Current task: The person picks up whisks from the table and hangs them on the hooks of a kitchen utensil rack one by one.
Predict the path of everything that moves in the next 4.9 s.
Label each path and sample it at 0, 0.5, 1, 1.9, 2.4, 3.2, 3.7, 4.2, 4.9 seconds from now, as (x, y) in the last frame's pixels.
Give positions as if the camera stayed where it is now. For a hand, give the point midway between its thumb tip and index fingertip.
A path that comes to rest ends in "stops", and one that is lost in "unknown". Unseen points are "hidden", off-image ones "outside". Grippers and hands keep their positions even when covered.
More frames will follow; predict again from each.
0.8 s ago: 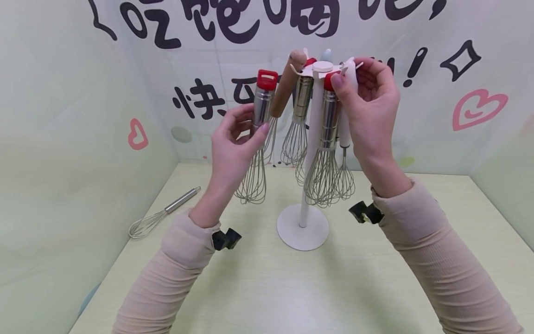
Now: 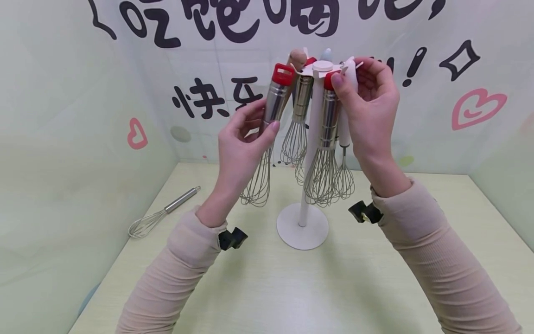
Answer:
steel whisk with red cap: (268, 135) (269, 132) (269, 134) (265, 135) (274, 138) (292, 137) (296, 137) stops
left hand: (265, 113) (268, 110) (269, 108) (268, 106) (275, 111) (285, 114) (286, 115) (285, 116) (248, 111)

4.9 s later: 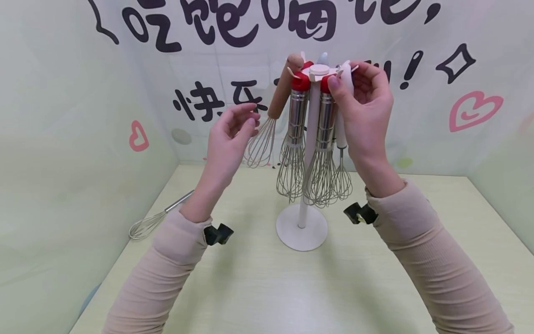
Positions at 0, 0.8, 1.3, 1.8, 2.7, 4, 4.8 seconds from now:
left hand: (247, 114) (215, 129) (204, 142) (195, 153) (190, 166) (177, 178) (174, 193)

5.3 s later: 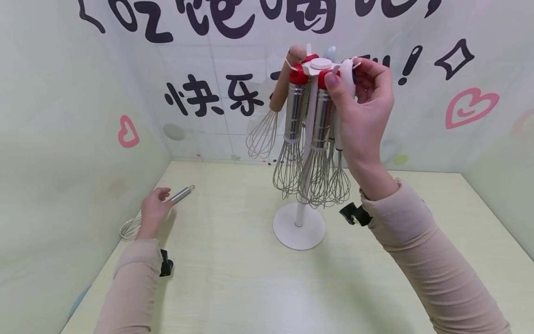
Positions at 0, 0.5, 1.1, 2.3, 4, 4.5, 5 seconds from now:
slim all-steel whisk with hanging loop: (157, 212) (157, 212) (159, 212) (163, 214) (164, 201) (175, 190) (187, 177)
left hand: (164, 195) (161, 198) (162, 203) (168, 204) (167, 190) (173, 181) (185, 169)

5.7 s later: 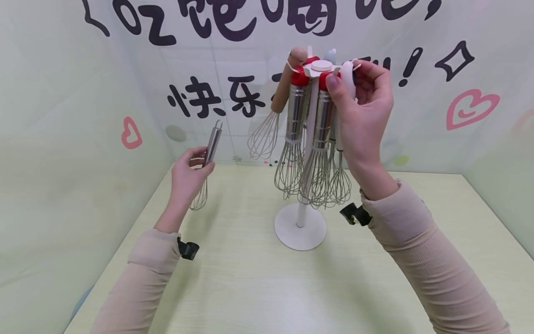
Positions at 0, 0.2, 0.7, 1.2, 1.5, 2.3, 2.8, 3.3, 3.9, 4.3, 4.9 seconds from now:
slim all-steel whisk with hanging loop: (207, 165) (208, 163) (217, 154) (229, 149) (237, 146) (259, 140) (270, 138) (278, 135) (283, 137) (285, 139) (289, 141)
left hand: (203, 155) (205, 153) (213, 144) (225, 141) (233, 139) (255, 133) (266, 130) (273, 128) (279, 130) (282, 133) (286, 135)

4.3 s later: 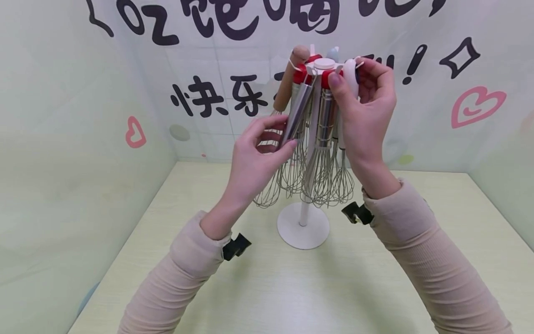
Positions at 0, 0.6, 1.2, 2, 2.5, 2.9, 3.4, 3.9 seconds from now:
slim all-steel whisk with hanging loop: (287, 138) (291, 140) (298, 142) (301, 140) stops
left hand: (284, 131) (288, 133) (293, 134) (294, 137) stops

